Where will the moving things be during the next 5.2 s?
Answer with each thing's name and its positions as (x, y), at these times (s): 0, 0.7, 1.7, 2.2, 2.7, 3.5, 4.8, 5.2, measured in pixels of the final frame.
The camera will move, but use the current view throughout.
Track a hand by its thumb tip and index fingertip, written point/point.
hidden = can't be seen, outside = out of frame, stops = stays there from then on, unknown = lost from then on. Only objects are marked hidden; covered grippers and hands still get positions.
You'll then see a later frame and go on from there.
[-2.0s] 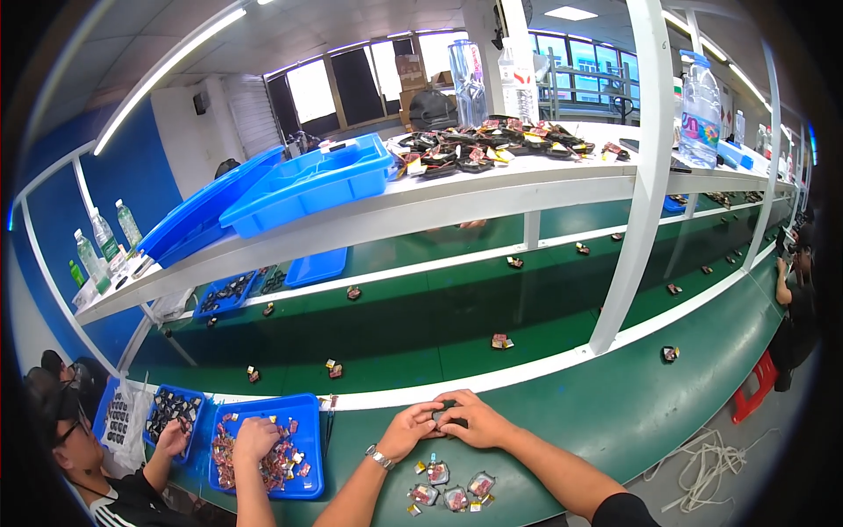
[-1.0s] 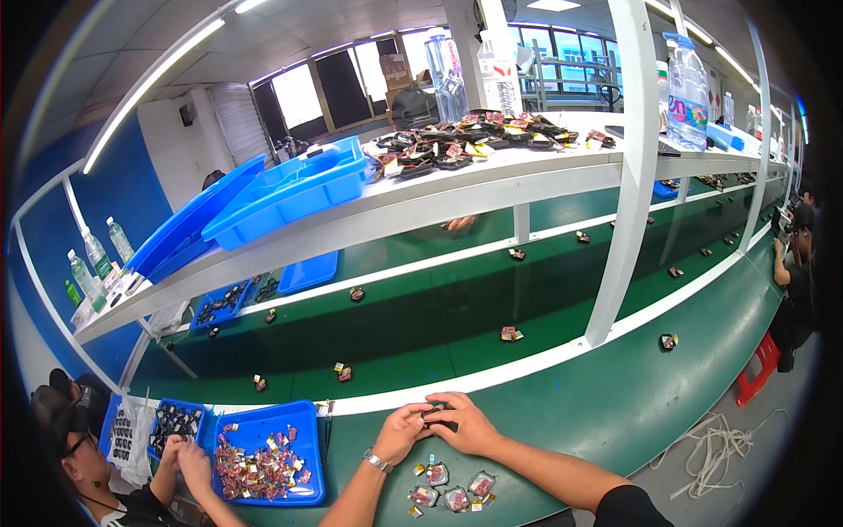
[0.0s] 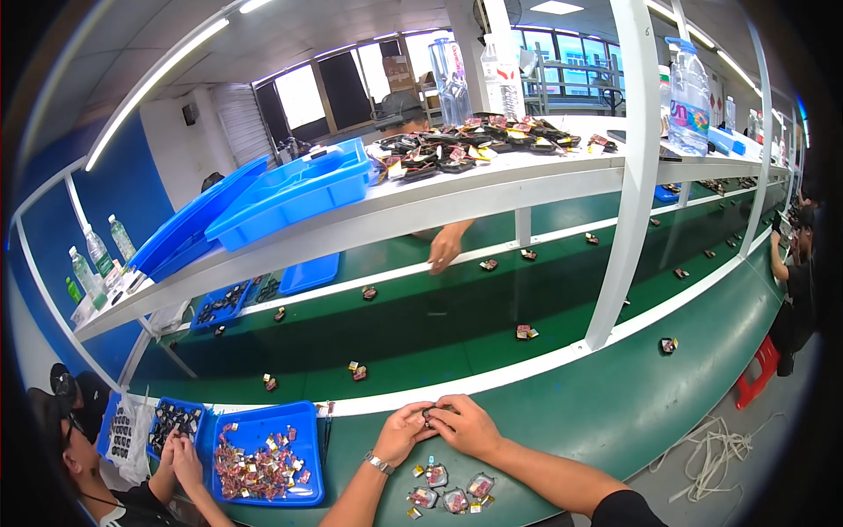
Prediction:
small black watch casing with circuit board: (429, 416) (433, 415) (459, 360) (557, 325) stops
small black watch casing with circuit board: (358, 372) (358, 372) (358, 372) (373, 373) (417, 440) (419, 425) (439, 421) (438, 418)
left hand: (424, 417)/(431, 405) (426, 417)/(433, 406) (415, 407)/(414, 399) (394, 397)/(393, 394) (432, 417)/(444, 417) (427, 416)/(432, 404) (433, 423)/(439, 409) (431, 420)/(439, 410)
right hand: (437, 421)/(435, 414) (439, 423)/(439, 419) (472, 347)/(477, 344) (396, 371)/(407, 356) (452, 433)/(442, 408) (447, 423)/(439, 415) (445, 426)/(442, 419) (442, 427)/(438, 420)

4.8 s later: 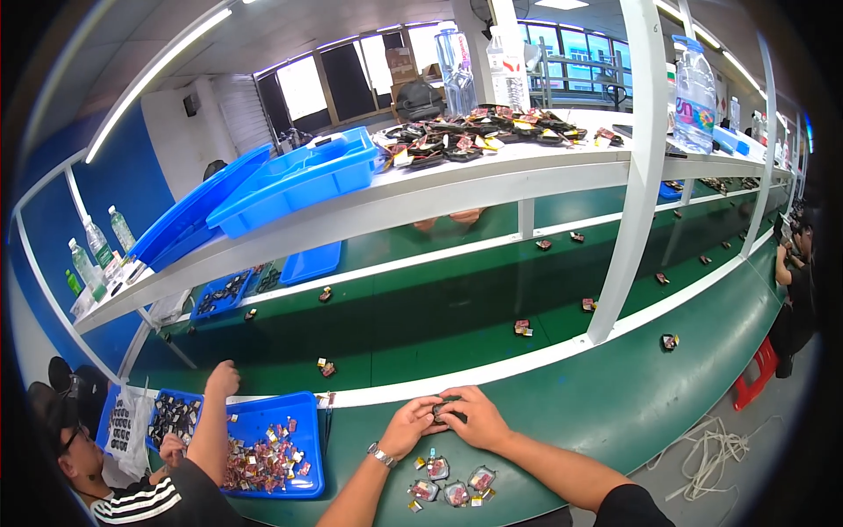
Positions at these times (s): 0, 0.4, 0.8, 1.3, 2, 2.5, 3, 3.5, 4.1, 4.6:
small black watch casing with circuit board: (441, 412) (441, 410) (439, 409) (440, 403) (438, 406) (441, 408) (450, 404) (457, 344) (496, 333) (496, 333)
small black watch casing with circuit board: (327, 369) (327, 369) (327, 369) (327, 369) (327, 369) (327, 369) (327, 369) (327, 369) (398, 385) (444, 415)
left hand: (434, 415)/(440, 401) (431, 412)/(440, 402) (428, 412)/(434, 400) (428, 411)/(433, 398) (430, 411)/(436, 399) (432, 410)/(436, 400) (436, 413)/(437, 400) (385, 390)/(381, 386) (382, 386)/(386, 386) (419, 410)/(425, 394)
right hand: (446, 418)/(443, 411) (443, 419)/(439, 412) (440, 420)/(434, 411) (440, 418)/(435, 408) (443, 415)/(440, 407) (441, 414)/(439, 407) (442, 409)/(443, 398) (466, 332)/(471, 325) (416, 389)/(414, 360) (434, 409)/(431, 393)

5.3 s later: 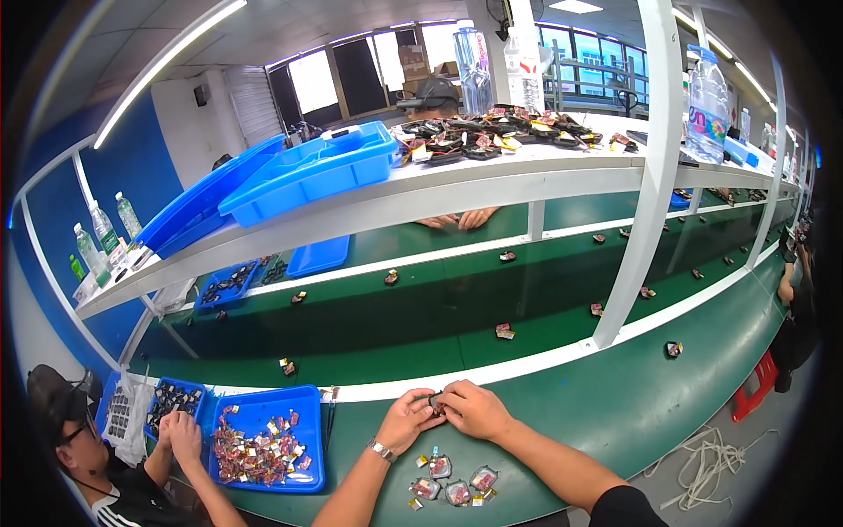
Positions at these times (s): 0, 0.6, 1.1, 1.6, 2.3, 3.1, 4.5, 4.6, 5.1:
small black watch casing with circuit board: (437, 403) (442, 404) (447, 405) (448, 407) (450, 406) (448, 401) (457, 395) (455, 390) (505, 324)
right hand: (447, 410)/(443, 401) (453, 413)/(446, 406) (447, 413)/(446, 410) (446, 416)/(445, 411) (438, 415)/(436, 408) (439, 412)/(436, 403) (447, 393)/(448, 383) (447, 387)/(450, 378) (527, 377)/(531, 372)

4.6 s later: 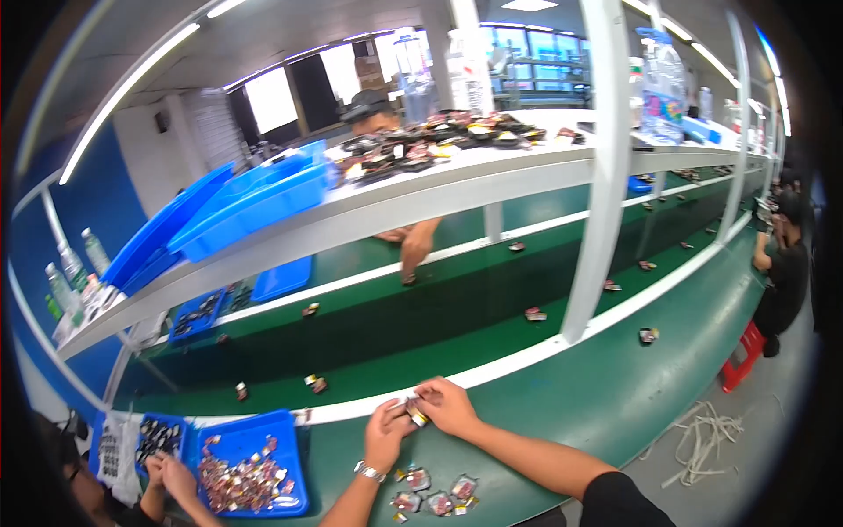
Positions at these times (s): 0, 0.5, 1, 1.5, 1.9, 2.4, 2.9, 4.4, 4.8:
small black watch casing with circuit board: (414, 407) (459, 336) stops
small black watch casing with yellow-tipped battery: (648, 336) (648, 336) (652, 334) (642, 335) (510, 408) (399, 424) (410, 425) stops
left hand: (404, 420)/(395, 401) (398, 422)/(399, 412) (403, 424)/(404, 415) (411, 424)/(413, 416) (426, 425)/(433, 415) (404, 419)/(409, 405) (412, 424)/(418, 411) (407, 426)/(413, 412) (404, 425)/(409, 414)
right hand: (417, 401)/(418, 391) (498, 382)/(502, 376) (642, 339)/(661, 335) (637, 342)/(647, 315) (513, 421)/(511, 385) (423, 431)/(408, 416) (432, 430)/(426, 423) (420, 429)/(420, 424) (416, 428)/(413, 423)

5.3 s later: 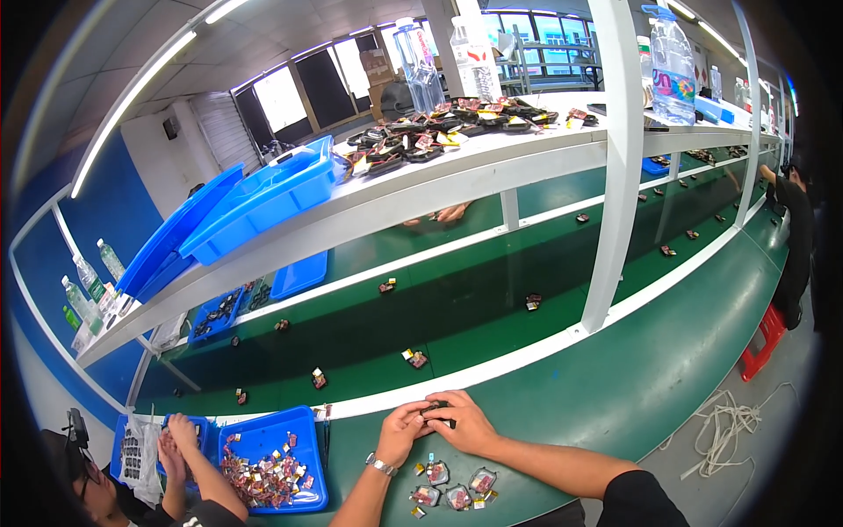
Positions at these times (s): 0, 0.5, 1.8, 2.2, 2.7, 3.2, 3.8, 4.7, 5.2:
small black watch casing with yellow-tipped battery: (431, 415) (427, 412) (426, 419) (430, 421) (439, 393) (458, 348) (560, 301) stops
small black watch casing with circuit board: (418, 360) (418, 360) (418, 360) (418, 360) (418, 360) (418, 360) (406, 435) (409, 424) (414, 425)
right hand: (433, 423)/(427, 415) (433, 424)/(426, 414) (438, 411)/(437, 401) (439, 413)/(438, 408) (451, 382)/(450, 377) (465, 347)/(478, 326) (438, 427)/(426, 402) (442, 420)/(438, 414) (440, 419)/(438, 413)

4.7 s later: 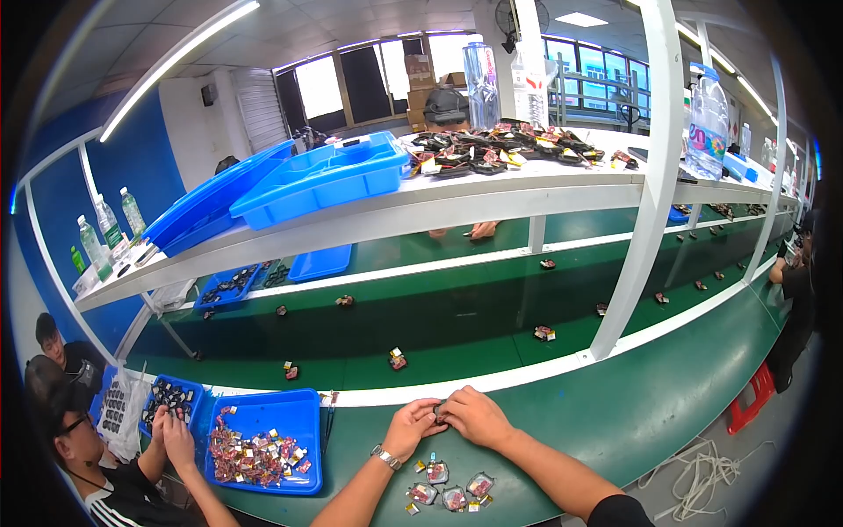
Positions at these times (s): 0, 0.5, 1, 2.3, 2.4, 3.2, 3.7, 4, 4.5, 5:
small black watch casing with circuit board: (440, 414) (447, 414) (454, 411) (466, 402) (466, 402) (465, 398) (454, 402) stops

